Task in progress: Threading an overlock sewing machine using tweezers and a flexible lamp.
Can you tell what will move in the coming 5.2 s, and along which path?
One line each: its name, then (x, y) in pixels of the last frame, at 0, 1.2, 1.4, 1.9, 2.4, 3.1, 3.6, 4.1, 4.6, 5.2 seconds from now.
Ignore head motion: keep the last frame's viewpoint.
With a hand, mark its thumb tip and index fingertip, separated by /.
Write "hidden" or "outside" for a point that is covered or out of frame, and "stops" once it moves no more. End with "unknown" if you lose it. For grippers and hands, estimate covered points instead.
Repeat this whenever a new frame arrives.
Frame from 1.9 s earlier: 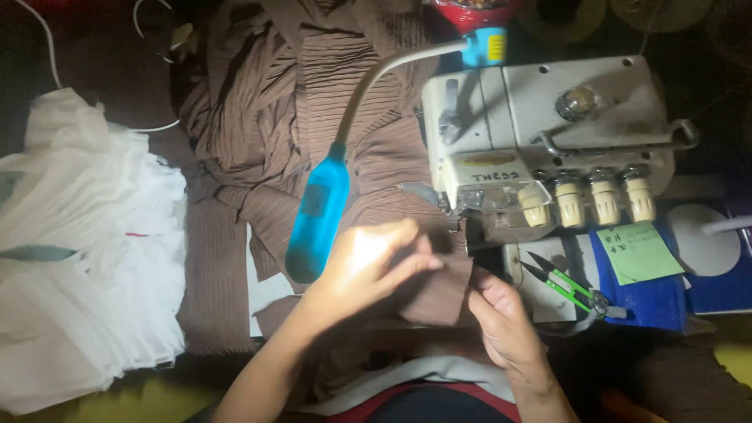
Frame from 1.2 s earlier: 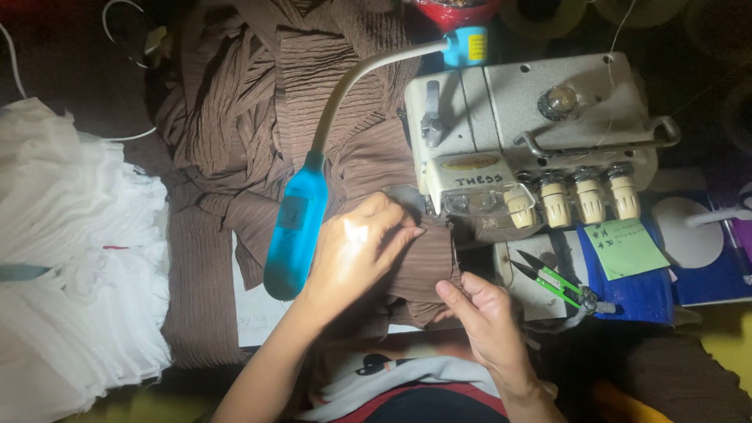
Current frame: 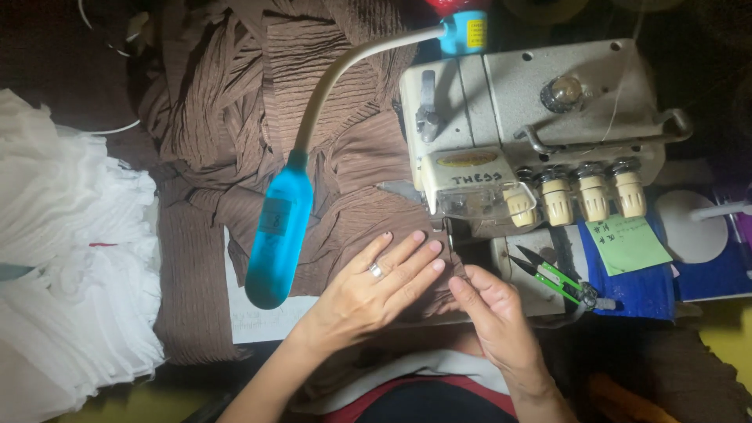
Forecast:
brown pleated garment: (341, 229) (346, 227) (345, 221) (321, 225) (360, 241) (312, 226) (305, 213) stops
small brown fabric strip: (399, 253) (399, 233) (392, 225) (376, 206) hidden hidden hidden hidden hidden hidden
left hand: (408, 289)/(440, 264) (406, 294)/(423, 284) (403, 269)/(418, 260) (382, 244)/(362, 187) (199, 273)/(225, 235) (398, 238)/(403, 190) (379, 220)/(390, 174) (377, 218)/(387, 166) (380, 205)/(380, 163) (381, 215)/(385, 163)
right hand: (452, 282)/(436, 274) (448, 281)/(441, 294) (444, 254)/(440, 290) (420, 286)/(415, 279) (389, 341)/(406, 345) (453, 343)/(450, 339) (625, 295)/(604, 287) outside outside outside

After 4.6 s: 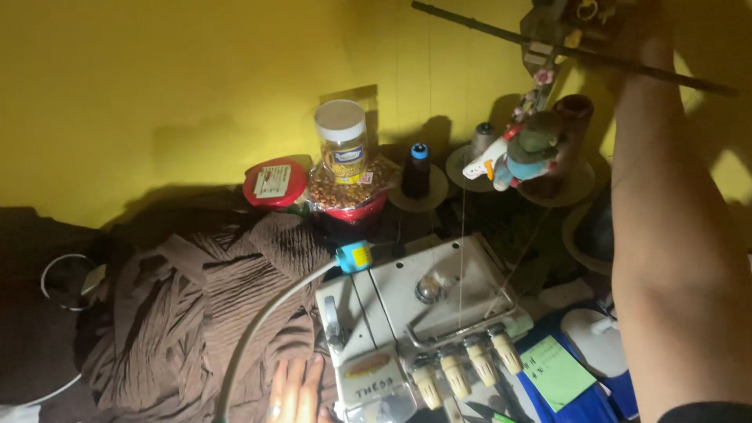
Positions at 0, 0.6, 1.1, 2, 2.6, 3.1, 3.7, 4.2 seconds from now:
brown pleated garment: (264, 388) (264, 388) (264, 388) outside outside outside outside outside
green thread snips: (493, 415) (493, 415) (493, 415) outside outside (530, 417) stops
left hand: (321, 406)/(317, 360) (325, 413)/(320, 360) (324, 415)/(305, 368) outside outside (339, 397)/(330, 396) (334, 375)/(330, 378) (329, 376)/(328, 371)
right hand: outside (644, 66)/(605, 86) (629, 399)/outside outside outside (545, 336)/(543, 322) (500, 268)/(497, 247) (496, 295)/(495, 270)

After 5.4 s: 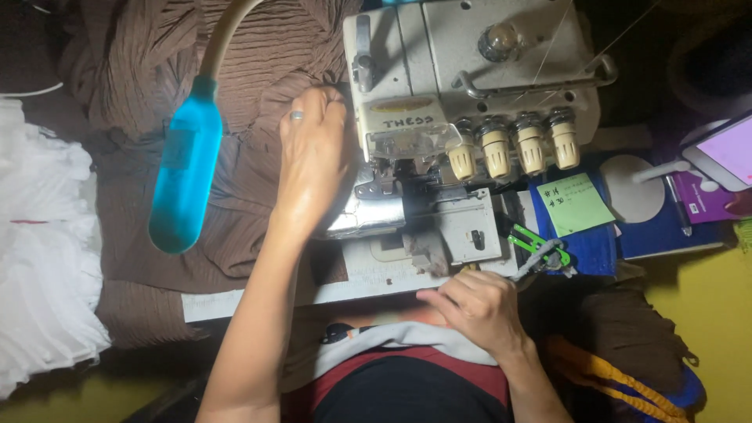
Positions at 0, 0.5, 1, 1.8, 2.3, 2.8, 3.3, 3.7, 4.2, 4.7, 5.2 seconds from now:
metal tweezers: hidden hidden hidden hidden hidden (622, 160) (501, 322) (492, 259) (449, 237) (473, 231) (466, 217)
left hand: (330, 153)/(342, 120) (325, 125)/(336, 116) (330, 125)/(336, 118) (339, 129)/(338, 120) (331, 138)/(333, 116) (339, 125)/(333, 119) (461, 319)/(455, 303) (376, 299)/(376, 277) (354, 306)/(363, 298) (375, 305)/(381, 297) (383, 302)/(392, 294)
right hand: (422, 292)/(447, 305) (494, 261)/(496, 265) (538, 175)/(550, 180) (521, 185)/(531, 188) (544, 173)/(545, 183) (644, 136)/(662, 141) (548, 327)/(573, 316) (467, 252)/(474, 243) (434, 197)/(430, 202) (463, 226)/(462, 218) (462, 214)/(461, 210)

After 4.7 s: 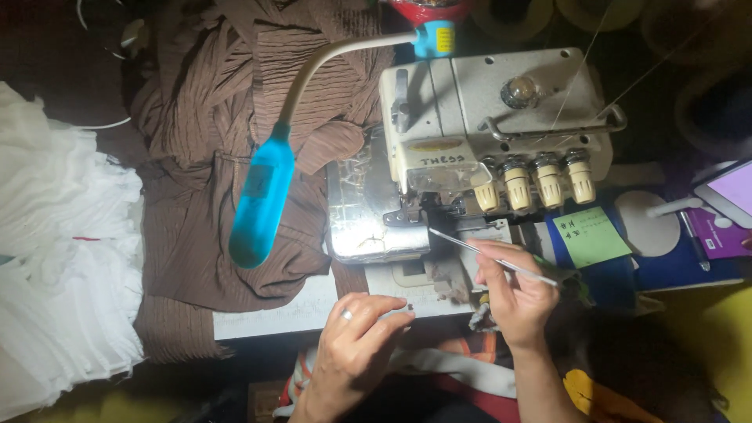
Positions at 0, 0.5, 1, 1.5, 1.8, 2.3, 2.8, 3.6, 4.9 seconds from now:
metal tweezers: (492, 257) (485, 244) (502, 243) (488, 234) (504, 236) (501, 235) (484, 239) (492, 238) (506, 259)
left hand: (402, 324)/(408, 317) (410, 322)/(417, 314) (411, 331)/(418, 320) (411, 331)/(423, 324) (415, 332)/(424, 325) (417, 335)/(427, 327) (414, 336)/(428, 329) (405, 336)/(420, 329) (406, 331)/(413, 313)
right hand: (483, 252)/(482, 245) (481, 241)/(481, 238) (492, 238)/(493, 234) (484, 236)/(480, 233) (493, 235)/(492, 233) (491, 231)/(489, 228) (479, 238)/(477, 237) (481, 234)/(480, 229) (490, 260)/(487, 255)

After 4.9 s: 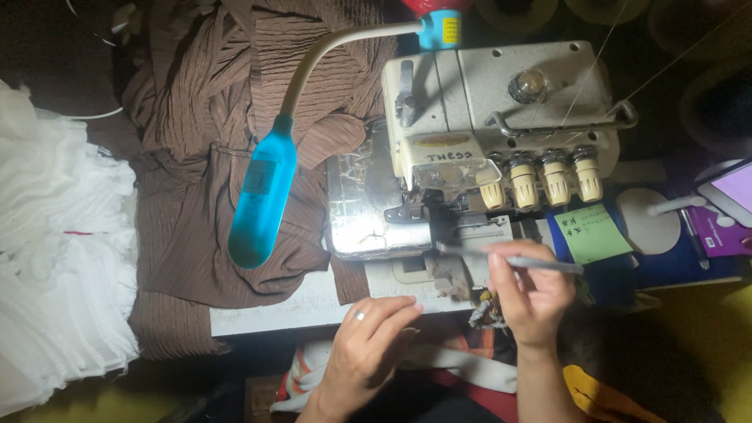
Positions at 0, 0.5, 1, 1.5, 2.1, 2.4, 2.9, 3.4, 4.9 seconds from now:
blue gooseneck lamp: (263, 199) (263, 199) (263, 199) (296, 187) (456, 227) (410, 214) (422, 216) stops
metal tweezers: (511, 257) (540, 268) (482, 241) (487, 234) (496, 251) (490, 239) (492, 245) (498, 232) (485, 245)
left hand: (410, 329)/(417, 311) (419, 267)/(427, 259) (368, 290)/(363, 265) (288, 257)/(268, 203) (462, 292)/(432, 272) (375, 276)/(360, 245) (361, 277)/(365, 263) (368, 282)/(373, 270) (359, 292)/(370, 282)
right hand: (495, 257)/(493, 253) (509, 259)/(510, 254) (473, 235)/(478, 232) (479, 230)/(481, 226) (474, 231)/(476, 228) (475, 232)/(476, 230) (470, 236)/(471, 236) (483, 229)/(482, 224) (465, 237)/(479, 237)

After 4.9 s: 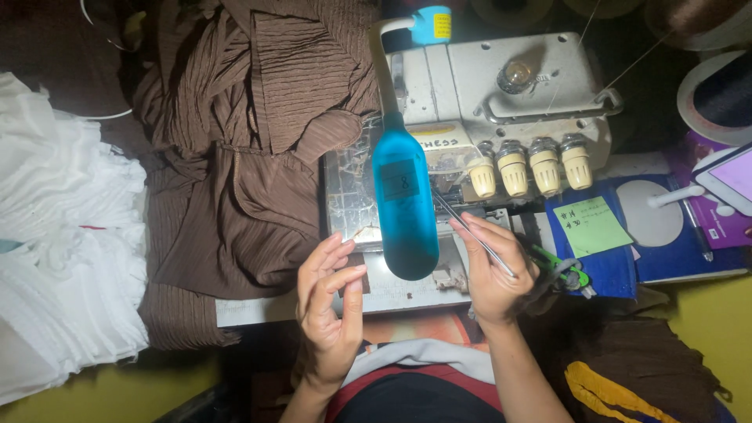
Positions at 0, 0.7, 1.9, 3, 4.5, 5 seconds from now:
left hand: (352, 282)/(362, 272) (351, 281)/(361, 272) (391, 275)/(395, 275) (392, 277)/(397, 268) (384, 259)/(329, 213) (385, 251)/(374, 231)
right hand: (457, 229)/(470, 229) (459, 229)/(469, 228) (473, 235)/(480, 234) (450, 234)/(457, 237) (602, 136)/(593, 161) (585, 121)/(579, 141)

